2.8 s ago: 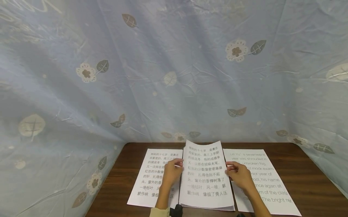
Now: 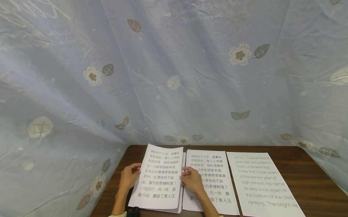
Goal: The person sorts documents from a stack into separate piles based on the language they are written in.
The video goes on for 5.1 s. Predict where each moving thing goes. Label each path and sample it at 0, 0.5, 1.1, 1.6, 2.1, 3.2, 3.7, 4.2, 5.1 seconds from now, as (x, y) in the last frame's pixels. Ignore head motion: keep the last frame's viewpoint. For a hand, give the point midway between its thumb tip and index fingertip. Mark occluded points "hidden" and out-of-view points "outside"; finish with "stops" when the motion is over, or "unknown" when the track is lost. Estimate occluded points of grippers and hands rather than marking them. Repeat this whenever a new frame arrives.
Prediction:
left hand: (140, 168) (140, 167) (141, 167) (144, 165) (155, 164) (181, 163) (184, 164) (187, 169) (187, 165)
right hand: (181, 172) (181, 172) (183, 172) (194, 171) (219, 169) (230, 169) (230, 170) (228, 173) (228, 170)

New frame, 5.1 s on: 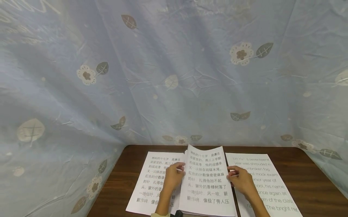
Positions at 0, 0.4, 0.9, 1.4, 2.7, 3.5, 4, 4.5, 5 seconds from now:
white sheet with Chinese text: (206, 180) (204, 177) (193, 177) (179, 177) (157, 180) stops
left hand: (185, 167) (180, 165) (170, 167) (158, 168) (136, 171) (135, 169) (145, 168) (169, 168) (181, 166)
right hand: (227, 172) (225, 169) (214, 170) (201, 170) (178, 173) (180, 172) (186, 172) (210, 171) (228, 173)

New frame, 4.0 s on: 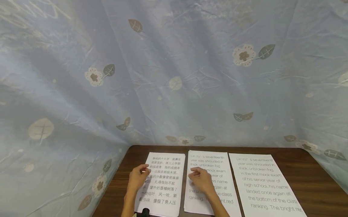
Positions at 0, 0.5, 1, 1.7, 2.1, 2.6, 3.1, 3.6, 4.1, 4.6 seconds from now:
white sheet with English text: (210, 181) (210, 181) (210, 181) (210, 181) (210, 181) (210, 181) (210, 181) (209, 177) (209, 177) (219, 178)
left hand: (149, 167) (173, 168) (185, 166) (186, 166) (187, 168) (188, 170) (190, 169) (187, 166) (187, 166) (194, 168)
right hand: (189, 172) (214, 171) (232, 173) (232, 174) (232, 175) (230, 177) (228, 175) (230, 173) (230, 173) (240, 173)

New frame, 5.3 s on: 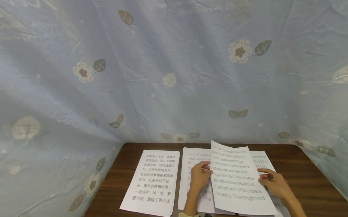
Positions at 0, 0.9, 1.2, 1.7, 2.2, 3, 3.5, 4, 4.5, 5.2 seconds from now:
white sheet with English text: (237, 178) (255, 180) (255, 181) stops
left hand: (210, 166) (229, 170) (229, 170) (230, 169) (227, 168) (194, 162) (185, 163) (182, 166) (182, 168) (183, 169)
right hand: (257, 173) (277, 177) (277, 177) (277, 177) (281, 174) (241, 171) (229, 172) (226, 171) stops

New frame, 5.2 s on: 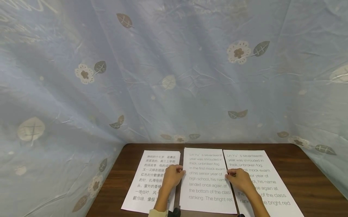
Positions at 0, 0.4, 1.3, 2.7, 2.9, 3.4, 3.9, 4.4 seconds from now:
white sheet with English text: (206, 178) (205, 178) (203, 173) (228, 177) (232, 178) (245, 179) (254, 180) (257, 181)
left hand: (184, 168) (185, 167) (179, 163) (202, 168) (207, 168) (218, 168) (228, 169) (231, 170)
right hand: (225, 173) (223, 171) (223, 167) (248, 171) (253, 171) (266, 173) (276, 175) (279, 176)

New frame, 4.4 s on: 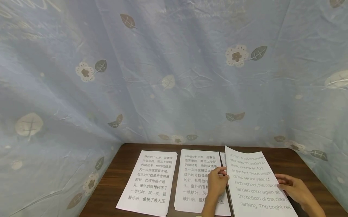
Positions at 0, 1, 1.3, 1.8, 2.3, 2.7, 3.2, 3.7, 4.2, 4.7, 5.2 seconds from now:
left hand: (227, 171) (216, 165) (203, 165) (186, 165) (177, 166) (176, 166) (178, 169) (179, 171) (180, 171) (181, 170) (178, 167)
right hand: (274, 179) (275, 174) (260, 171) (239, 171) (225, 169) (224, 170) (223, 173) (222, 175) (221, 174) (221, 174) (223, 171)

